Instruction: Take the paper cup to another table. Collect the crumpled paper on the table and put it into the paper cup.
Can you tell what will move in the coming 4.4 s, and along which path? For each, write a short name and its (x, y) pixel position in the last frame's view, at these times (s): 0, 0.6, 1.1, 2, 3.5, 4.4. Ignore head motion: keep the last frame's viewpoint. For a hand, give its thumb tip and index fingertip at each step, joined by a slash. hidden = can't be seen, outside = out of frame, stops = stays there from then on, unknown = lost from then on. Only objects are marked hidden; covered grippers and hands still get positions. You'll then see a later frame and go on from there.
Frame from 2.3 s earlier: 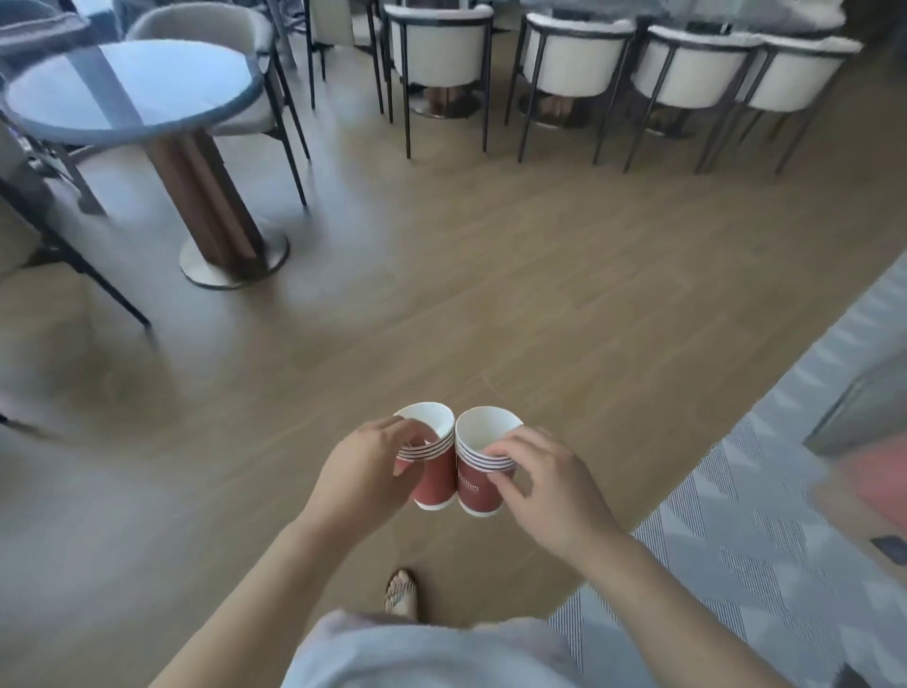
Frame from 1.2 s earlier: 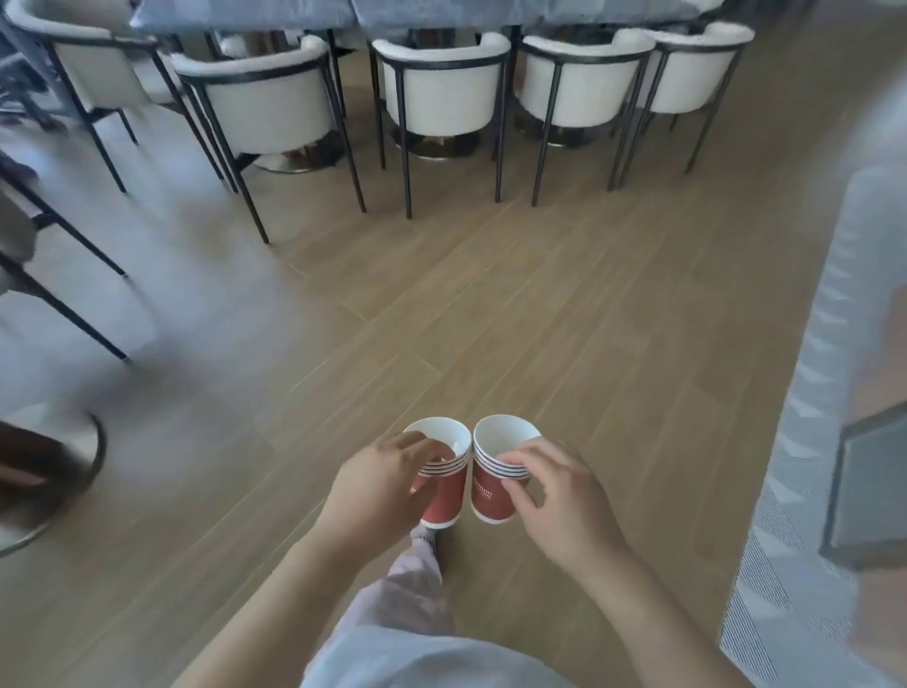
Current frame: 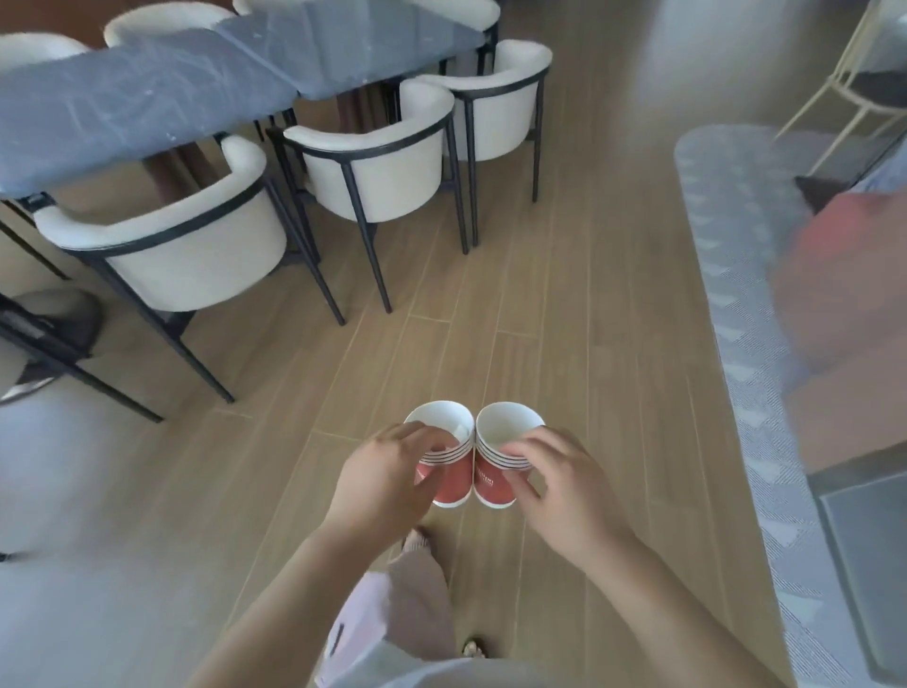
stack of red paper cups: (444, 451) (436, 182) (506, 97) (569, 1) outside outside
stack of red paper cups: (505, 451) (474, 184) (532, 101) (588, 4) outside outside
left hand: (437, 469)/(453, 447) (430, 187)/(443, 178) (501, 99)/(511, 93) (568, 1)/outside outside outside
right hand: (511, 472)/(502, 456) (479, 195)/(475, 182) (536, 108)/(533, 97) (591, 8)/(590, 3) outside outside

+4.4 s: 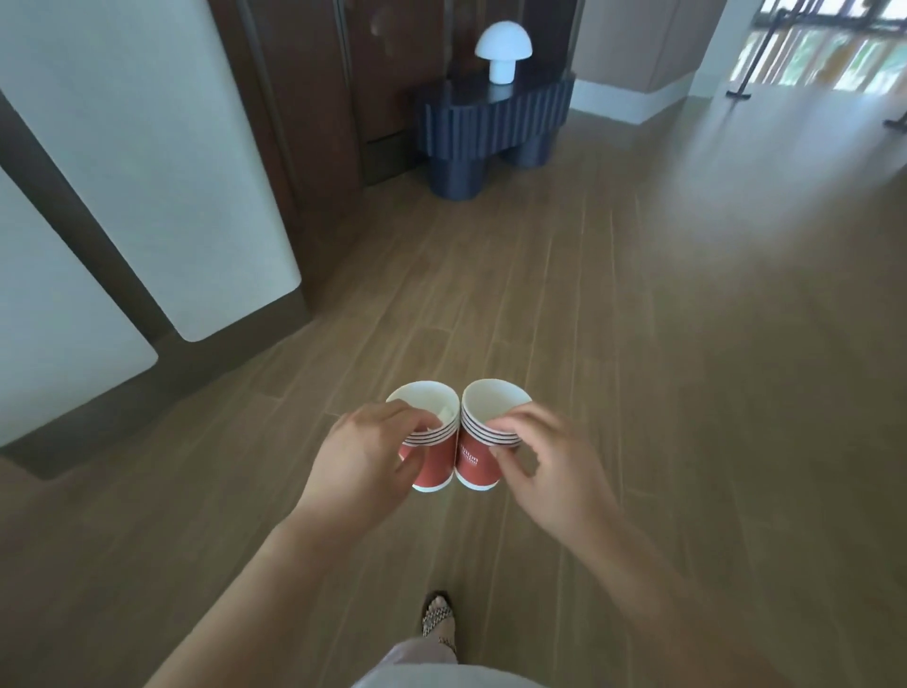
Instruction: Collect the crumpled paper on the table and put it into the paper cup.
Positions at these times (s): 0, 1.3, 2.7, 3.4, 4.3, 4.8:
stack of red paper cups: (428, 434) (524, 116) (484, 45) (477, 39) (466, 66) (466, 76)
stack of red paper cups: (489, 433) (541, 113) (495, 48) (489, 39) (478, 66) (478, 70)
left hand: (413, 455)/(432, 432) (520, 118)/(530, 108) (484, 46)/(485, 45) (477, 42)/(479, 39) (466, 68)/(467, 68) (466, 77)/(466, 77)
right hand: (498, 445)/(489, 425) (545, 116)/(540, 108) (497, 51)/(496, 48) (489, 43)/(489, 40) (480, 68)/(479, 68) (481, 73)/(480, 72)

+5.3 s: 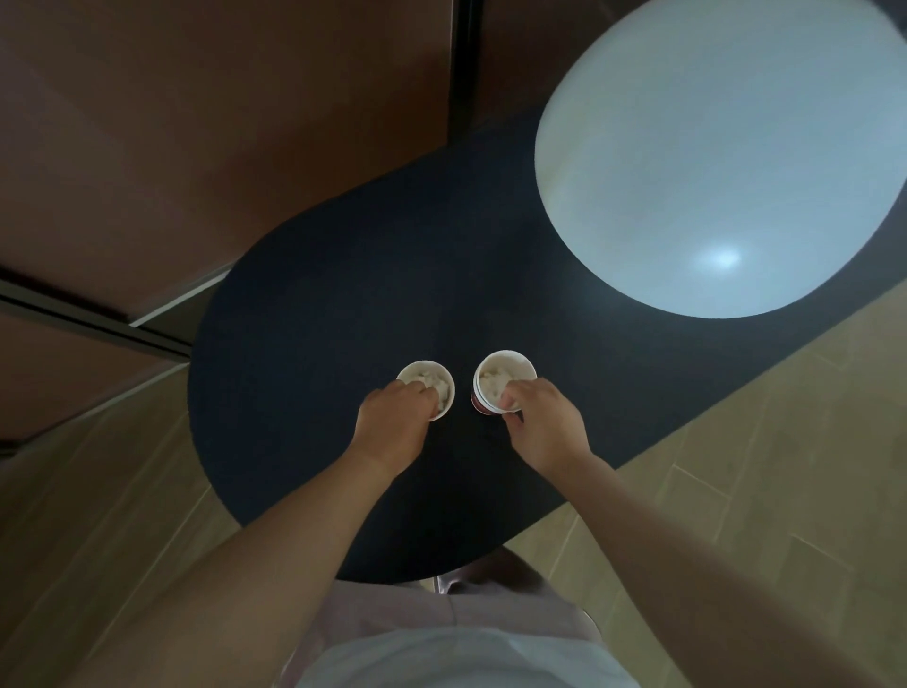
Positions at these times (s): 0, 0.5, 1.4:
stack of red paper cups: (427, 390) (428, 388) (409, 363)
stack of red paper cups: (503, 383) (498, 381) (467, 347)
left hand: (421, 411)/(429, 404) (432, 410)/(438, 406) (406, 390)/(412, 373)
right hand: (513, 414)/(507, 411) (505, 414)/(500, 408) (474, 384)/(461, 370)

